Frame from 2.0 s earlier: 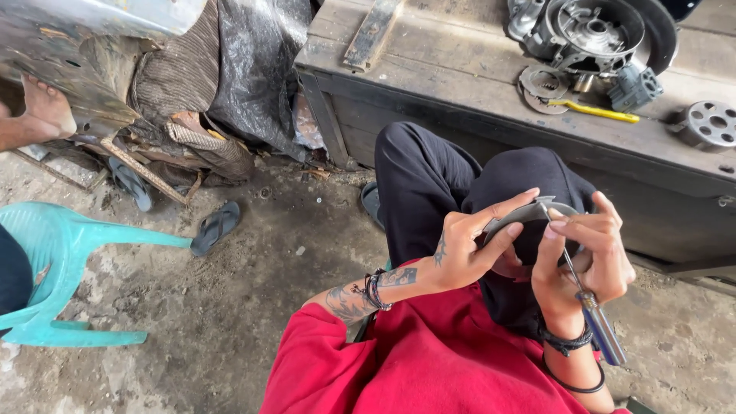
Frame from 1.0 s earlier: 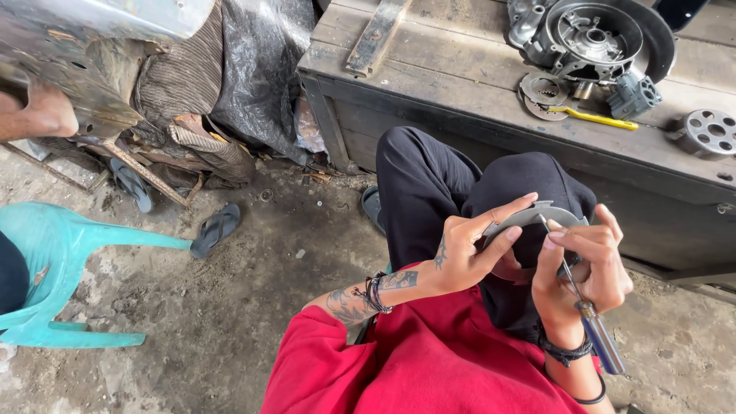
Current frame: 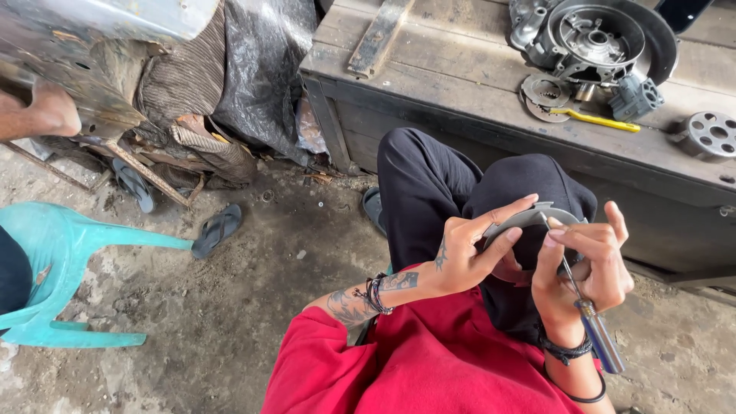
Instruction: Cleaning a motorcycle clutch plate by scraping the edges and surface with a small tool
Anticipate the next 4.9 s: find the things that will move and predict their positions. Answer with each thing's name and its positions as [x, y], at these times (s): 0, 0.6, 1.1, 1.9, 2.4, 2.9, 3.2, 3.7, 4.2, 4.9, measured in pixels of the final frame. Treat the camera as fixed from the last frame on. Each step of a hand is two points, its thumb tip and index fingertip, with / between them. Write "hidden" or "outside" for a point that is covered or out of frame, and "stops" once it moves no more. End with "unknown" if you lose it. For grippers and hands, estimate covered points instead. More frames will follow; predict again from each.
small blue-handled screwdriver: [583, 304] [582, 306] [578, 305] [576, 307] [573, 305] [575, 309] [574, 308] [576, 303] [570, 307] [568, 307]
right hand: [558, 230]/[560, 238] [556, 232]/[558, 239] [554, 233]/[555, 239] [553, 234]/[551, 241] [553, 232]/[550, 239] [551, 237]/[552, 243] [550, 235]/[551, 243] [554, 230]/[553, 238] [546, 236]/[546, 244] [543, 237]/[546, 244]

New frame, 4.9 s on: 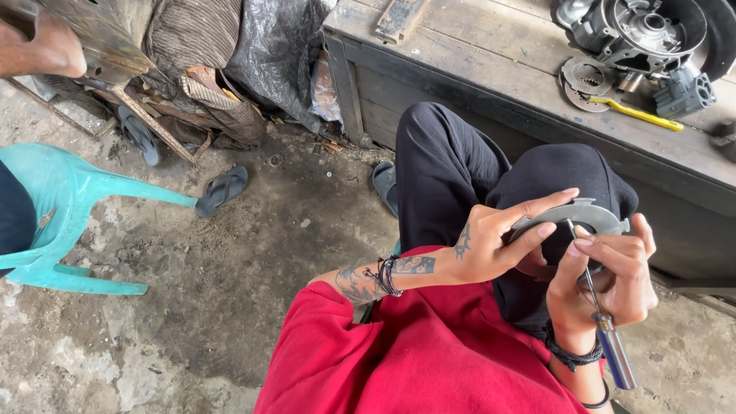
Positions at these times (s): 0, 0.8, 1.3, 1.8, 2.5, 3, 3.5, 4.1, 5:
right hand: [584, 240]/[584, 247] [582, 235]/[572, 242] [581, 239]/[574, 244] [596, 238]/[590, 245] [595, 242]/[585, 250] [601, 234]/[593, 245] [595, 242]/[590, 249] [598, 238]/[593, 245] [591, 233]/[586, 240]

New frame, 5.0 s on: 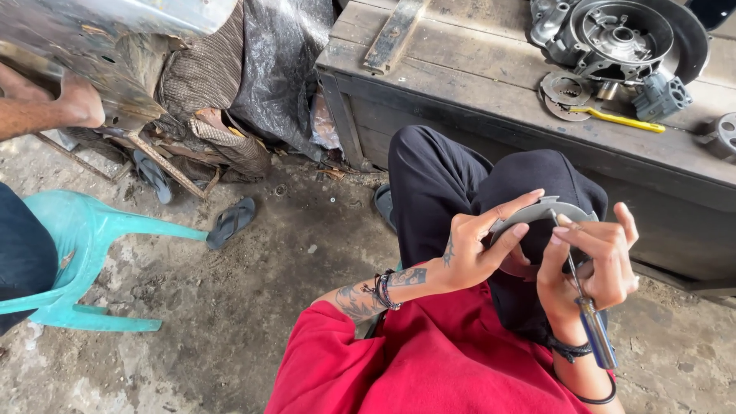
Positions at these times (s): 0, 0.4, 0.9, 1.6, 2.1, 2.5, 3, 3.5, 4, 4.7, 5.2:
grey metal clutch plate ring with outer tabs: [543, 235] [541, 234] [540, 232] [541, 233] [539, 233] [539, 231] [539, 231] [531, 231] [531, 235] [515, 226] [519, 246]
small blue-handled screwdriver: [583, 300] [582, 300] [579, 303] [584, 302] [584, 300] [582, 300] [580, 293] [575, 301] [591, 292] [573, 321] [600, 296]
left hand: [524, 227]/[536, 194] [522, 227]/[532, 194] [521, 222]/[533, 190] [523, 225]/[532, 192] [522, 226]/[532, 193] [522, 223]/[532, 190] [521, 222]/[539, 191] [507, 223]/[524, 194] [514, 227]/[532, 199] [471, 216]/[470, 175] [509, 229]/[523, 216]
right hand: [564, 228]/[561, 236] [564, 229]/[562, 235] [557, 235]/[555, 239] [563, 230]/[560, 237] [563, 228]/[558, 233] [561, 228]/[556, 235] [555, 219]/[547, 223] [553, 231]/[542, 233] [562, 220]/[551, 228] [556, 261]/[549, 253] [565, 241]/[568, 227]

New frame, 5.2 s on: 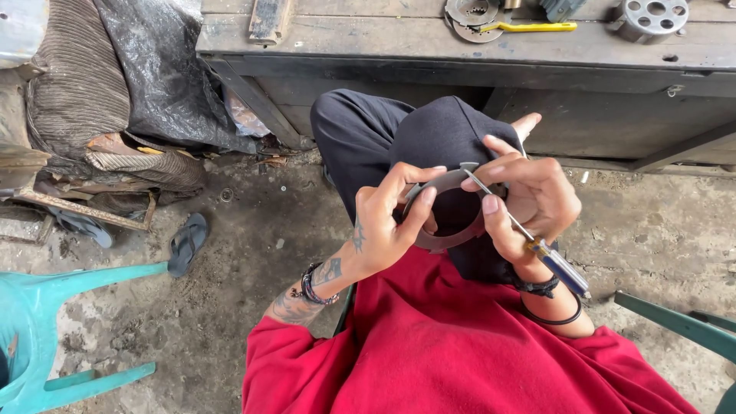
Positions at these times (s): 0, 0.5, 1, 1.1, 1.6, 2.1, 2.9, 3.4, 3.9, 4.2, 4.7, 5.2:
grey metal clutch plate ring with outer tabs: [445, 208] [444, 197] [445, 195] [445, 193] [451, 187] [454, 184] [451, 175] [458, 169] stops
small blue-handled screwdriver: [532, 241] [519, 237] [526, 239] [527, 238] [490, 253] [497, 247] [492, 244] [486, 242] [483, 235] [485, 231] [497, 228] [500, 231]
left hand: [432, 192]/[444, 172] [420, 189]/[424, 173] [421, 182]/[433, 165] [421, 181]/[434, 160] [437, 176]/[445, 150] [442, 173]/[448, 147] [440, 163]/[446, 136] [445, 158]/[449, 129] [438, 161]/[442, 136] stops
right hand: [487, 192]/[488, 174] [467, 183]/[475, 183] [465, 190]/[476, 191] [465, 190]/[474, 191] [456, 188]/[461, 190] [460, 186]/[465, 189] [461, 177]/[462, 176] [460, 173]/[462, 173] [463, 163]/[462, 168] [465, 161]/[466, 170] [474, 149]/[469, 162] [473, 157]/[471, 172]

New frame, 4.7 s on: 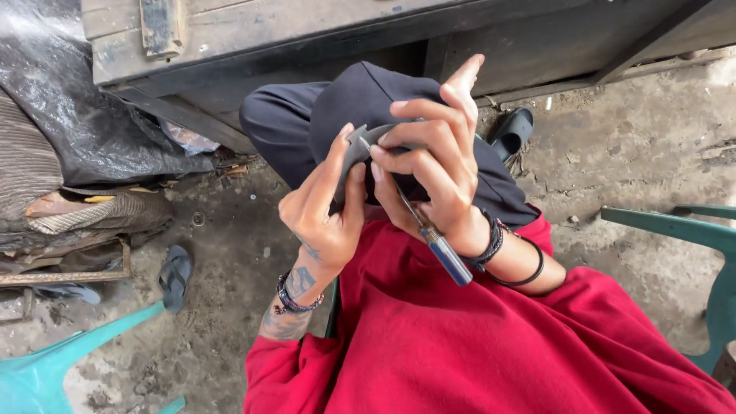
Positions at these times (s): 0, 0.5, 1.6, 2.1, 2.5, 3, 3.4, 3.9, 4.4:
small blue-handled screwdriver: [425, 229] [430, 231] [428, 244] [429, 239] [430, 240] [428, 238] [430, 243] [432, 235] [434, 244]
right hand: [379, 151]/[379, 166] [381, 160]/[386, 174] [384, 173]/[389, 183] [380, 170]/[378, 166] [379, 176]/[379, 171] [381, 169]/[378, 168] [386, 176]/[383, 174] [383, 161]/[381, 159] [387, 174]/[387, 172]

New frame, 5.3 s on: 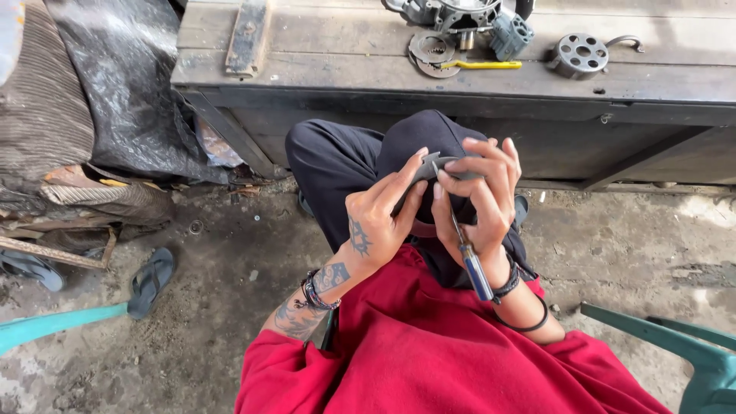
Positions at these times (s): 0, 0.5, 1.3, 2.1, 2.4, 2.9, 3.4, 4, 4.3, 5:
small blue-handled screwdriver: [465, 246] [469, 256] [470, 256] [471, 257] [473, 256] [537, 247] [598, 194] [570, 212] [525, 204] [522, 197]
left hand: [424, 180]/[427, 154] [424, 177]/[427, 152] [424, 180]/[428, 155] [428, 181]/[430, 157] [426, 181]/[430, 156] [428, 186]/[437, 160] [419, 194]/[417, 170] [415, 192]/[413, 170] [416, 192]/[414, 169] [421, 190]/[422, 167]
right hand: [441, 178]/[437, 176] [442, 188]/[440, 189] [442, 190]/[440, 190] [442, 191]/[440, 190] [442, 188]/[440, 188] [511, 188]/[518, 182] [546, 162]/[534, 165] [577, 164]/[551, 129] [550, 172]/[548, 126] [532, 162]/[544, 122]

